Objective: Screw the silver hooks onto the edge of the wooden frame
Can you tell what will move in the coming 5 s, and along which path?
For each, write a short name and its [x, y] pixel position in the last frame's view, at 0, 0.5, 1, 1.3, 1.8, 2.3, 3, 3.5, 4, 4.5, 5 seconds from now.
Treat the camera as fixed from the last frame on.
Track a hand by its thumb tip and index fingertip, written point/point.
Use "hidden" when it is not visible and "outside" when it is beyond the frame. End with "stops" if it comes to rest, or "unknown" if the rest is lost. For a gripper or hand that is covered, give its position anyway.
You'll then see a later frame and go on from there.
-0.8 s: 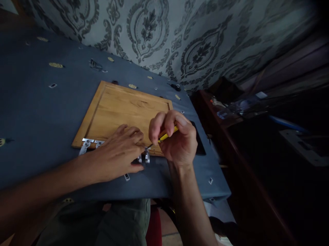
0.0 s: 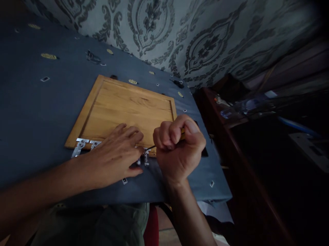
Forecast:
yellow and black screwdriver: [166, 141] [167, 142] [176, 143] [173, 143] [171, 137] [155, 143] [153, 145] [175, 147] [164, 149] [159, 148] [157, 148]
right hand: [181, 115]/[177, 146] [180, 117]/[178, 145] [203, 120]/[195, 147] [193, 123]/[189, 146] [181, 117]/[172, 129] [171, 104]/[173, 140] [168, 102]/[175, 144] [215, 110]/[218, 153] [192, 116]/[193, 152] [182, 112]/[183, 149] [178, 115]/[182, 151]

